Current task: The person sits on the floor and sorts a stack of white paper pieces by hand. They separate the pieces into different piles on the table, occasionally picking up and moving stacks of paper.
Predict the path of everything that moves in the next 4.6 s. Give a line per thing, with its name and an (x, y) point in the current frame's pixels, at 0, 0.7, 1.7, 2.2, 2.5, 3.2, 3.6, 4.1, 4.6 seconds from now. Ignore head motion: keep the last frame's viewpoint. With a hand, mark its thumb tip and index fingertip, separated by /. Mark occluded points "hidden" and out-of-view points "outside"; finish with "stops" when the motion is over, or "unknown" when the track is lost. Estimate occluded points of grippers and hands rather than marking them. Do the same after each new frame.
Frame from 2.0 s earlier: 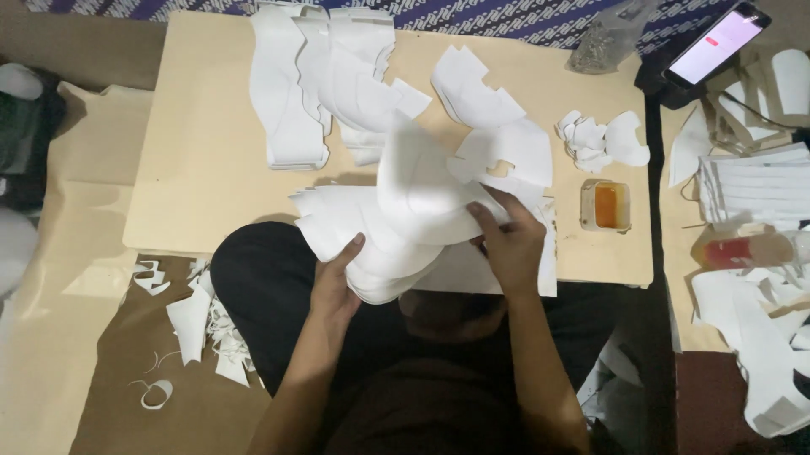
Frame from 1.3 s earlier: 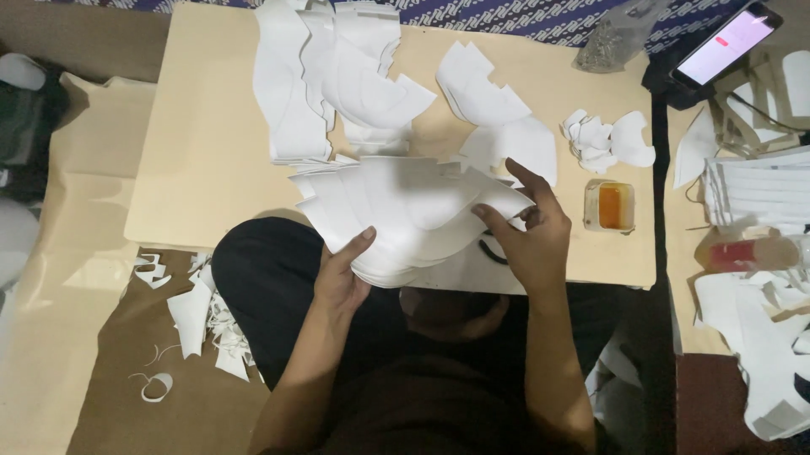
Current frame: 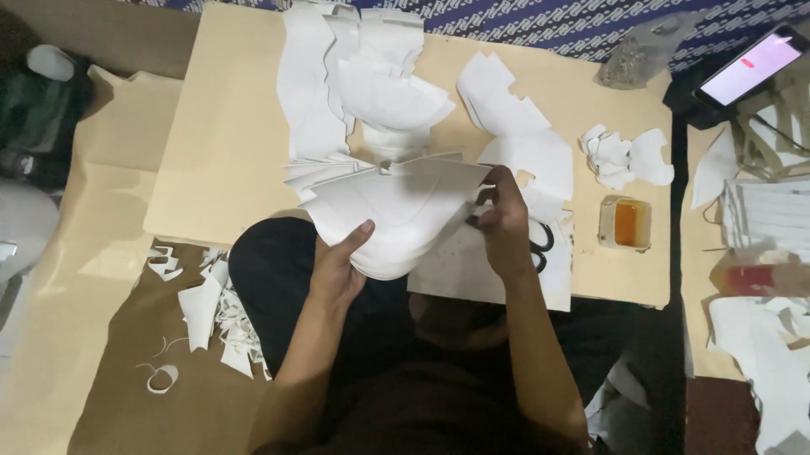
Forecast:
stack of white half-round notched paper pieces: (386, 215) (399, 217) (375, 227) (376, 229) (368, 221) (382, 217) (384, 220) (370, 226) (361, 222)
left hand: (375, 219)/(355, 188) (359, 213)/(366, 196) (366, 223)/(358, 214) (341, 221)/(356, 207) (335, 214)/(340, 196) (351, 211)/(353, 192) (341, 209)/(355, 202) (342, 206)/(353, 202) (320, 217)/(326, 190)
right hand: (488, 214)/(477, 172) (474, 191)/(495, 183) (455, 195)/(477, 177) (481, 77)/(487, 51) (449, 116)/(463, 94) (457, 182)/(454, 183) (451, 192)/(457, 182) (535, 175)/(538, 157) (703, 140)/(714, 118)

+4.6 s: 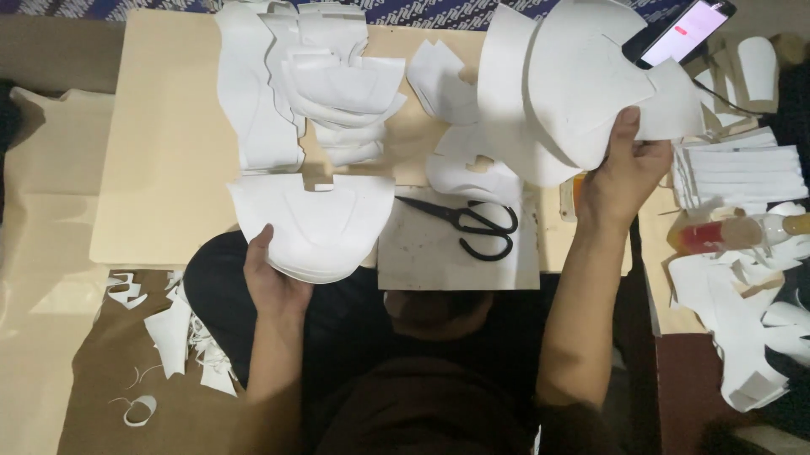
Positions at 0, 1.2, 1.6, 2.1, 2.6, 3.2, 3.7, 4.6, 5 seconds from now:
stack of white half-round notched paper pieces: (316, 227) (331, 235) (325, 233) (328, 232) (398, 316) (401, 325) (401, 326) (314, 261) (409, 234)
few white notched paper pieces: (468, 179) (460, 180) (438, 214) (543, 159) (507, 181) (447, 204) (433, 225) (423, 227) hidden
single white notched paper piece: (466, 139) (466, 139) (466, 139) (466, 139) (466, 139) (466, 139) (482, 137) hidden hidden
left hand: (271, 228)/(276, 199) (287, 220)/(298, 213) (279, 222)/(291, 214) (284, 216)/(298, 206) (406, 284)/(409, 251) (419, 299)/(414, 262) (410, 299)/(408, 266) (279, 240)/(287, 234) (376, 222)/(374, 214)
right hand: (632, 109)/(642, 88) (491, 186)/(507, 188) (478, 215)/(484, 208) (587, 180)/(622, 160) (551, 195)/(585, 182) (477, 213)/(500, 202) (491, 143)/(527, 135) (462, 255)/(449, 227) (442, 269)/(491, 225)

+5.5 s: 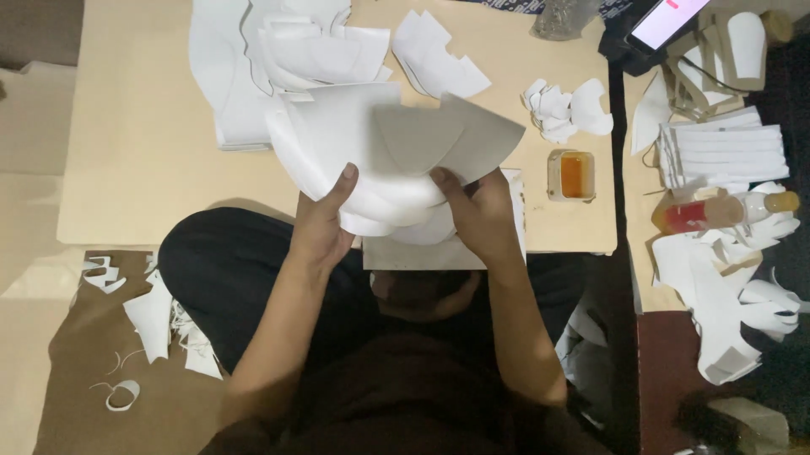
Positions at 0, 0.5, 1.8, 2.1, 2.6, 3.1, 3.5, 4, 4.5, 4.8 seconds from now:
stack of white half-round notched paper pieces: (386, 158) (392, 183) (389, 178) (359, 182) (374, 184) (289, 184) (366, 194) (373, 194) (309, 181) (241, 172)
left hand: (354, 162)/(346, 135) (361, 201)/(354, 165) (341, 196)/(325, 164) (338, 192)/(309, 166) (352, 193)/(327, 170) (263, 193)/(266, 170) (308, 197)/(323, 172) (300, 192)/(317, 169) (253, 181)/(272, 162) (173, 180)/(207, 149)
right hand: (436, 163)/(447, 145) (446, 190)/(467, 161) (487, 184)/(502, 174) (539, 182)/(540, 167) (455, 186)/(467, 191) (452, 199)/(521, 181) (429, 184)/(444, 183) (454, 185)/(464, 179) (513, 182)/(525, 172) (541, 157)/(565, 147)

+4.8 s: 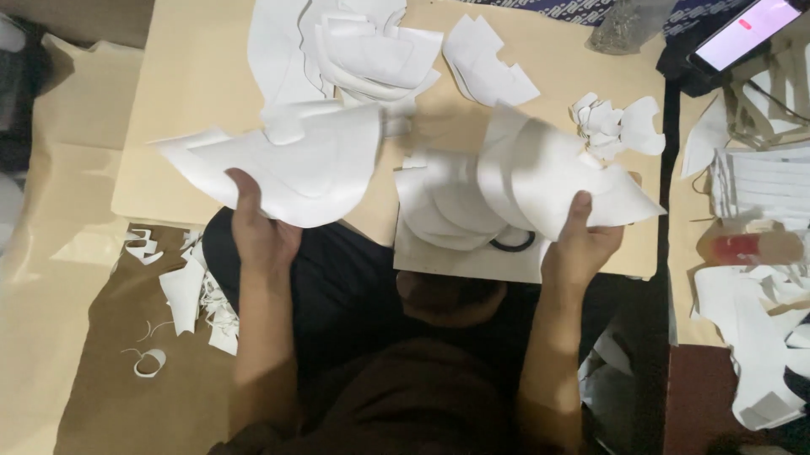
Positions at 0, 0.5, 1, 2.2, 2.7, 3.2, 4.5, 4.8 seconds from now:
stack of white half-round notched paper pieces: (289, 164) (334, 208) (374, 200) (458, 201) (570, 158) (588, 154) (511, 65) (499, 62)
small pile of white notched paper pieces: (485, 63) (485, 63) (485, 63) (485, 63) (488, 53) (514, 57) hidden hidden
left hand: (226, 167)/(259, 139) (314, 207)/(313, 188) (353, 195)/(353, 190) (452, 178)/(422, 167) (489, 62)/(440, 88) (502, 71)/(488, 72) (276, 58)/(236, 71) (287, 49)/(254, 52)
right hand: (591, 175)/(616, 167) (648, 153)/(665, 143) (551, 85)/(592, 97) (477, 216)/(534, 158) (597, 152)/(612, 154) (607, 160)/(632, 152) (501, 204)/(493, 203) (507, 87)/(543, 80)

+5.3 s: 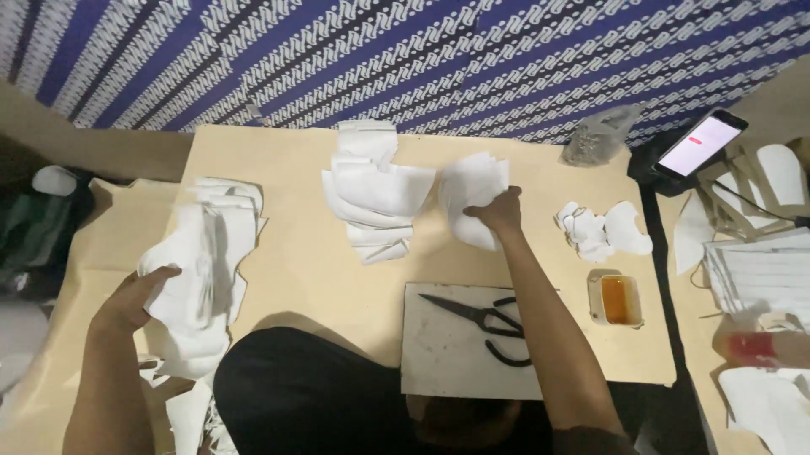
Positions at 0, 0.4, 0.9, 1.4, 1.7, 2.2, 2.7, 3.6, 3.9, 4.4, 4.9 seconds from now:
stack of white half-round notched paper pieces: (473, 198) (466, 214) (544, 331) (544, 392) (561, 400) (561, 412) (567, 439) outside outside (546, 397) (598, 408)
large stack of long wavy white paper pieces: (202, 272) (188, 281) stops
thick pile of mixed white paper pieces: (376, 193) (376, 193) (381, 195) (348, 216) (130, 249) (137, 287) (202, 275) hidden hidden hidden (410, 239)
thin stack of long white paper pieces: (769, 411) (769, 411) (769, 411) (769, 411) (769, 411) (769, 411) (769, 411) (769, 411) outside (759, 418) hidden
left hand: (178, 273)/(174, 278) (172, 285)/(150, 296) (368, 180)/(340, 194) (328, 200)/(328, 200) (106, 260)/(114, 230) (112, 289)/(88, 253) (192, 283)/(99, 292) (634, 431)/(581, 407) (651, 430)/(597, 411) (529, 381)/(497, 378) (592, 368)/(563, 354)
right hand: (462, 210)/(507, 193) (461, 222)/(483, 211) (524, 333)/(531, 331) (525, 394)/(528, 398) (542, 393)/(548, 396) (539, 403)/(559, 408) (544, 428)/(550, 436) outside/(664, 452) outside (782, 448)/outside outside

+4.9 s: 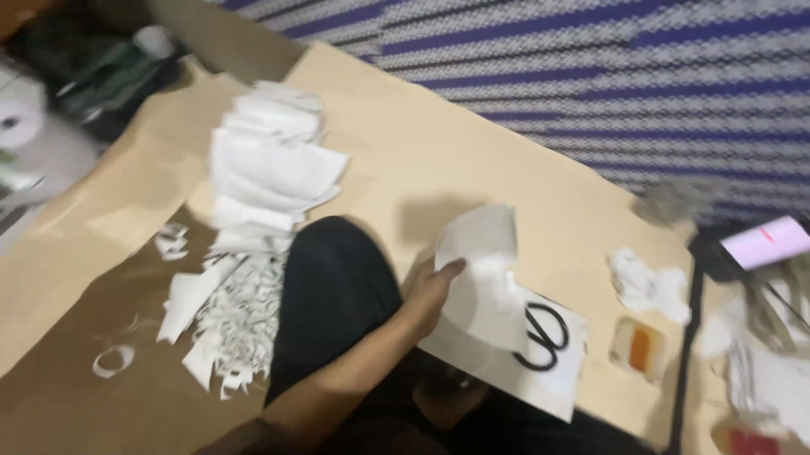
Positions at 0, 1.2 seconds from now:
left hand: (472, 251)/(451, 253) (51, 253)/(62, 254)
right hand: (649, 258)/(644, 250) (381, 206)/(352, 200)

